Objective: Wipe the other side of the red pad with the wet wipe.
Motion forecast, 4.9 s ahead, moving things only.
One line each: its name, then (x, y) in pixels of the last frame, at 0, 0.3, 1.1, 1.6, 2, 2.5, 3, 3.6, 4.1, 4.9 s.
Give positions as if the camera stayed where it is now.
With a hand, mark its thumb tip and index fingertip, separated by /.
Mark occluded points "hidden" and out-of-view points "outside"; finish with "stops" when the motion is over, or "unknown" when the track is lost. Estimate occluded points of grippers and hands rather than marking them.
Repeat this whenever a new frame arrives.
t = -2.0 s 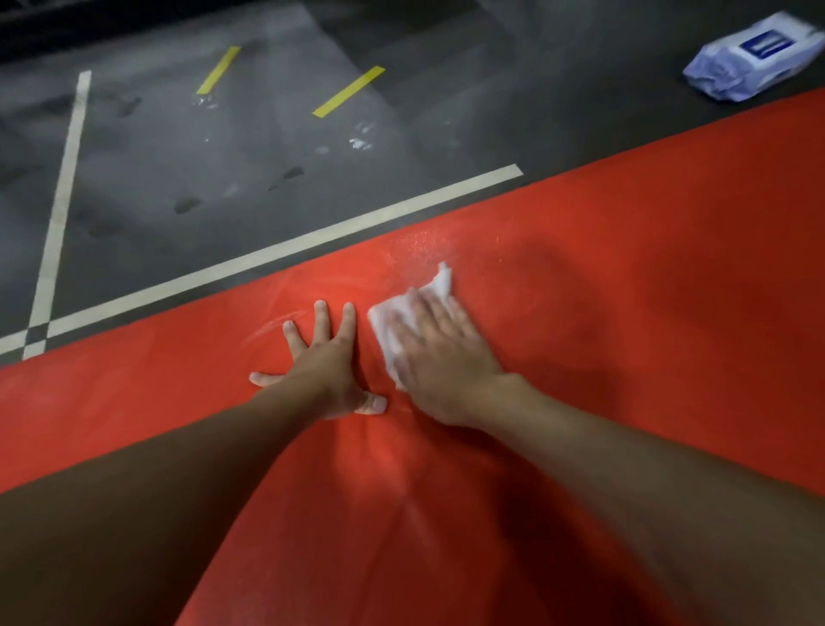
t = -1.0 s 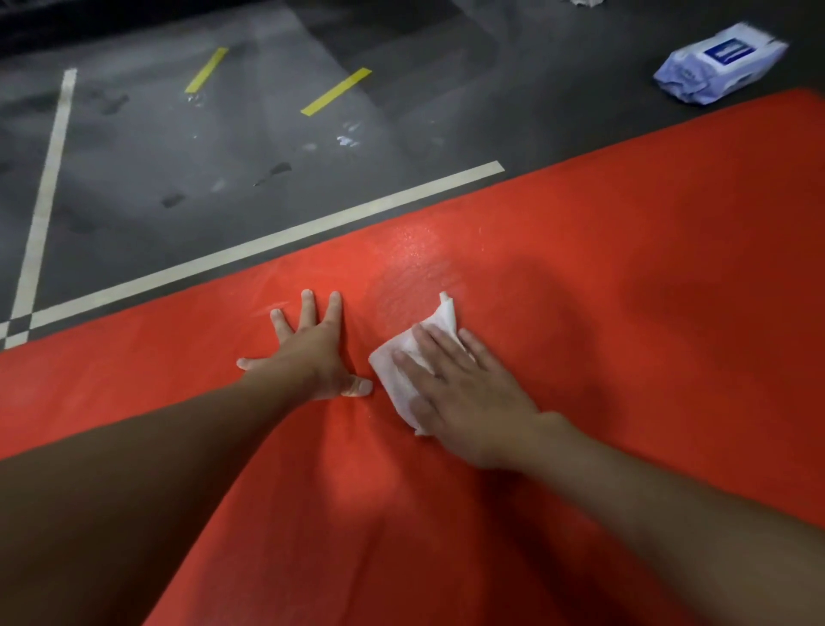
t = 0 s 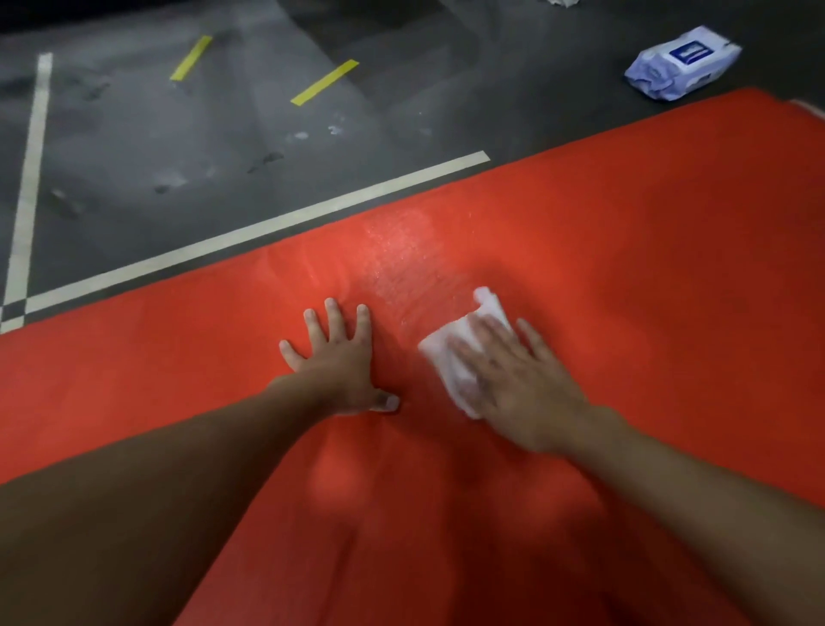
white wet wipe: (464, 346) (448, 376) (503, 368) (508, 391) (524, 426) (540, 463) (587, 499) (584, 506) (579, 583) outside
left hand: (394, 406)/(360, 302) (396, 402)/(360, 304) (433, 453)/(392, 386) (434, 501)/(403, 431) (439, 540)/(406, 465) (447, 573)/(415, 493) (453, 594)/(421, 509) (450, 595)/(417, 510) outside/(424, 549) outside/(427, 606)
right hand: (467, 378)/(457, 332) (450, 410)/(441, 359) (469, 410)/(466, 356) (493, 438)/(474, 387) (487, 491)/(467, 428) (531, 530)/(503, 466) (554, 598)/(526, 497) (549, 575)/(539, 487) outside/(561, 552) outside

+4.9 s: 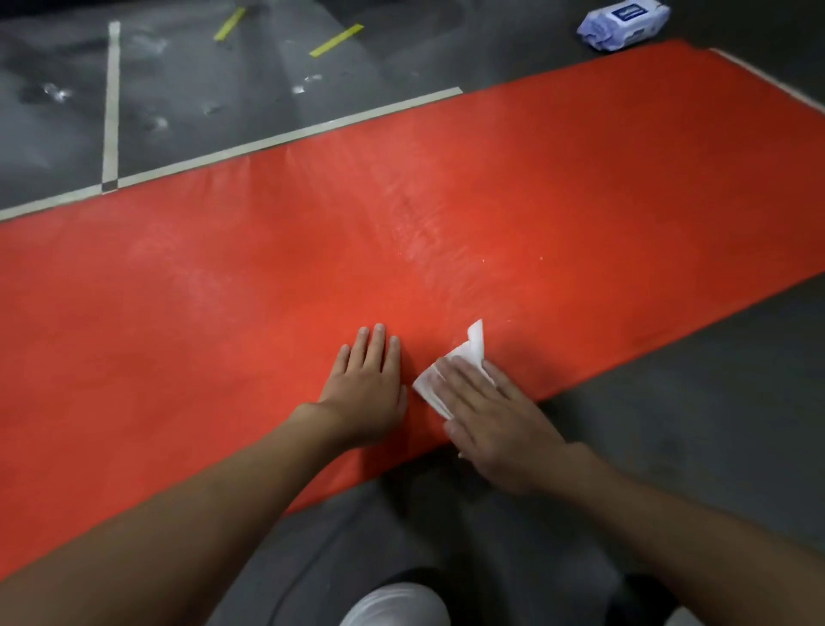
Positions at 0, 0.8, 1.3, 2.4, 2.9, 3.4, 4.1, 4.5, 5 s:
white wet wipe: (454, 368) (455, 339) (406, 349) (424, 277) (412, 261) (381, 256) (397, 218) (392, 206) (381, 194)
left hand: (403, 381)/(394, 330) (369, 389)/(364, 327) (368, 389)/(338, 317) (352, 361)/(328, 300) (346, 329)/(325, 278) (349, 319)/(328, 257) (333, 277)/(310, 239) (330, 275)/(301, 224) (325, 266)/(295, 205)
right hand: (455, 424)/(446, 384) (431, 375)/(434, 328) (409, 394)/(399, 337) (393, 311)/(402, 273) (404, 278)/(408, 245) (365, 292)/(363, 256) (387, 232)/(392, 204) (363, 231)/(375, 196) (369, 208)/(378, 180)

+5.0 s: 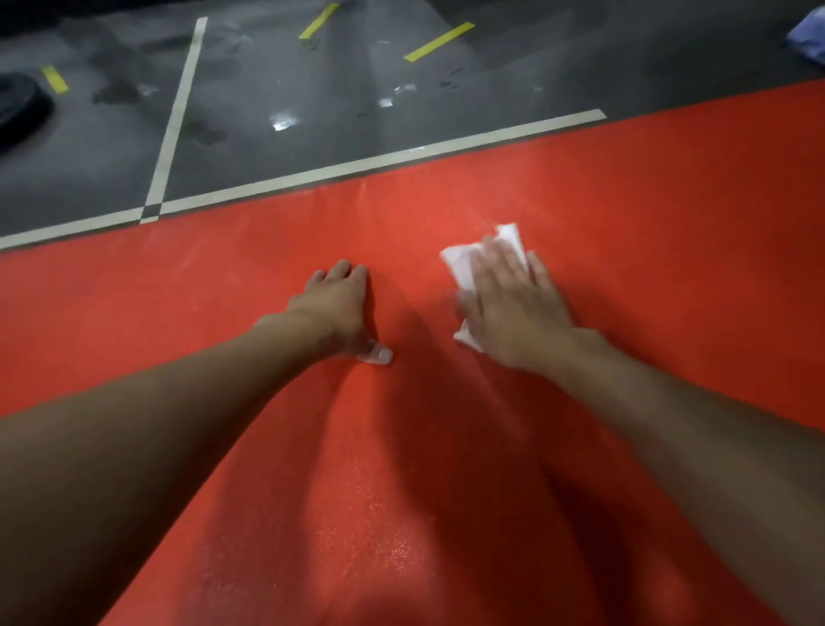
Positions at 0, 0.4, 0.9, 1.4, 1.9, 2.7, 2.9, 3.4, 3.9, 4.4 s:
white wet wipe: (482, 268) (472, 250) (458, 220) (422, 209) (426, 169) (376, 190) (379, 192) (378, 196) (389, 194) (361, 217)
left hand: (387, 367)/(358, 266) (387, 346)/(360, 258) (391, 343)/(354, 240) (391, 344)/(354, 241) (392, 347)/(355, 243) (395, 345)/(355, 240) (377, 341)/(352, 237) (319, 355)/(340, 247) (318, 352)/(340, 247) (319, 351)/(320, 240)
right hand: (462, 289)/(479, 244) (429, 278)/(447, 230) (440, 235)/(452, 199) (405, 239)/(409, 194) (384, 204)/(390, 161) (355, 219)/(358, 183) (366, 231)/(376, 202) (360, 222)/(359, 190) (375, 210)/(380, 175) (340, 253)/(342, 220)

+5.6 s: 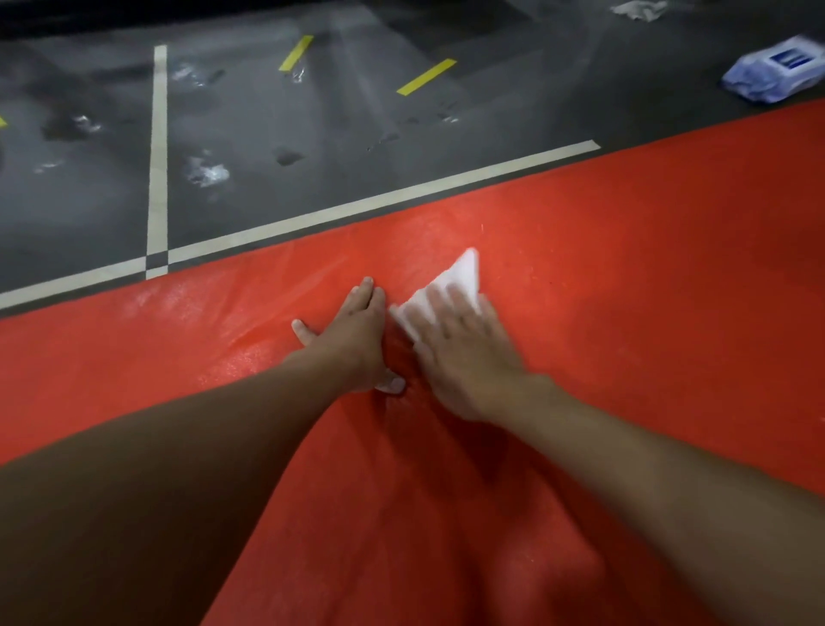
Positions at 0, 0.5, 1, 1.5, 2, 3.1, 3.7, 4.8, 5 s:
white wet wipe: (445, 294) (488, 304) (462, 339) (465, 386) (492, 394) (527, 445) (582, 513) outside outside
left hand: (398, 394)/(376, 287) (403, 385)/(385, 301) (421, 462)/(394, 331) (422, 457)/(390, 347) (443, 568)/(409, 403) (464, 625)/(417, 435) outside/(430, 504) outside/(426, 543) outside/(425, 549)
right hand: (418, 340)/(408, 300) (471, 342)/(469, 300) (445, 379)/(445, 329) (448, 440)/(437, 382) (463, 452)/(463, 386) (504, 488)/(515, 418) (563, 568)/(564, 482) outside outside

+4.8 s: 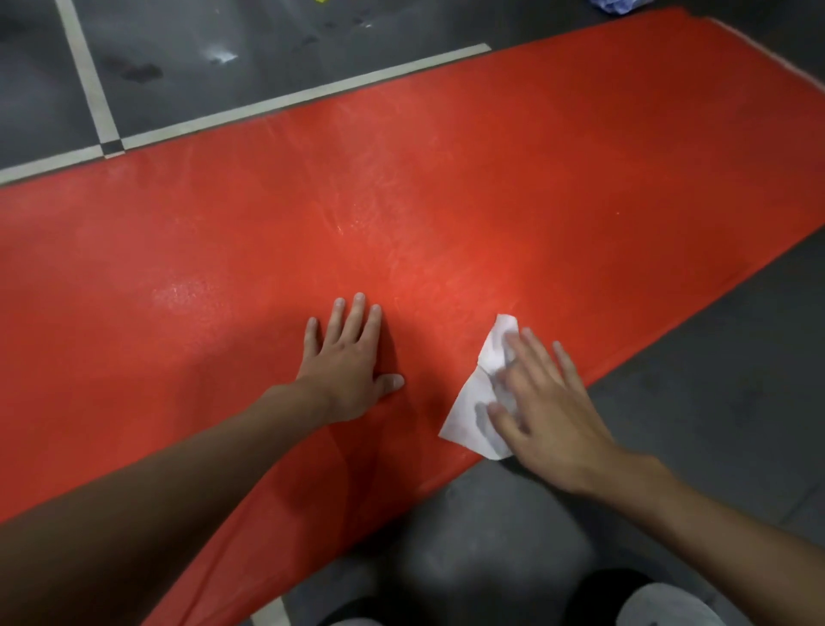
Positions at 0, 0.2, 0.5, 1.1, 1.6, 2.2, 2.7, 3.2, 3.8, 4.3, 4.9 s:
white wet wipe: (482, 394) (483, 386) (483, 382) (445, 372) (414, 378) (390, 357) (397, 304) (389, 283) (369, 265) (335, 257) (332, 217)
left hand: (402, 371)/(373, 297) (399, 373)/(373, 300) (396, 375)/(372, 303) (359, 359)/(346, 295) (337, 348)/(318, 286) (330, 348)/(300, 274) (327, 336)/(299, 281) (307, 318)/(267, 258) (288, 297)/(260, 236) (277, 276)/(259, 211) (276, 249)/(243, 184)
right hand: (485, 404)/(487, 363) (463, 398)/(480, 347) (469, 395)/(487, 341) (417, 387)/(438, 332) (400, 387)/(405, 333) (378, 369)/(379, 320) (365, 328)/(380, 278) (369, 288)/(378, 247) (347, 267)/(353, 228) (314, 268)/(319, 224) (304, 218)/(315, 181)

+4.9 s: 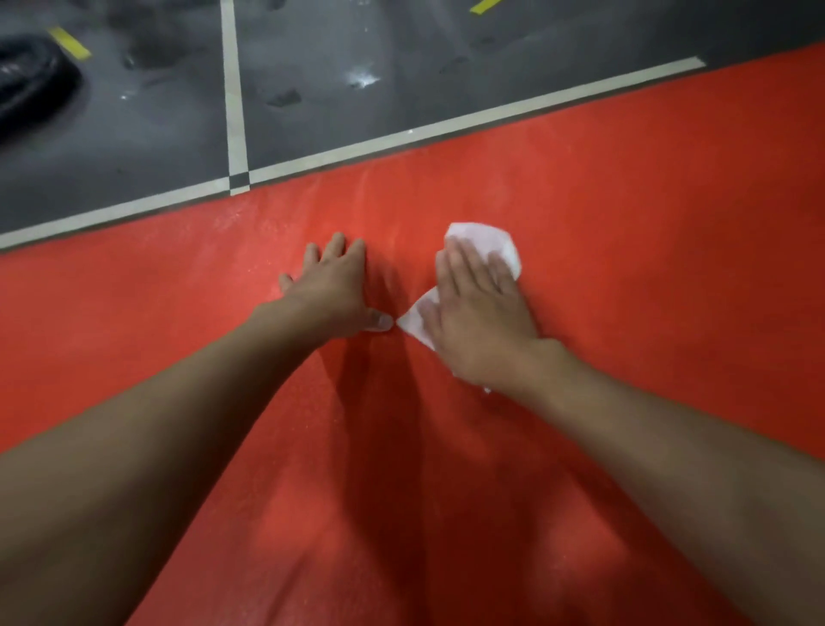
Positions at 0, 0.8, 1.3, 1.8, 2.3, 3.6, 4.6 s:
white wet wipe: (464, 294) (456, 222) (423, 207) (410, 201) (382, 91) (391, 171) (363, 239)
left hand: (388, 326)/(362, 239) (369, 316)/(341, 213) (369, 317)/(342, 215) (367, 320)/(342, 214) (367, 320)/(341, 214) (372, 318)/(321, 213) (375, 349)/(318, 249)
right hand: (429, 295)/(449, 244) (424, 215)/(445, 177) (392, 203)/(404, 161) (409, 178)/(441, 115) (395, 94)/(388, 77) (363, 176)/(376, 145) (328, 253)/(332, 217)

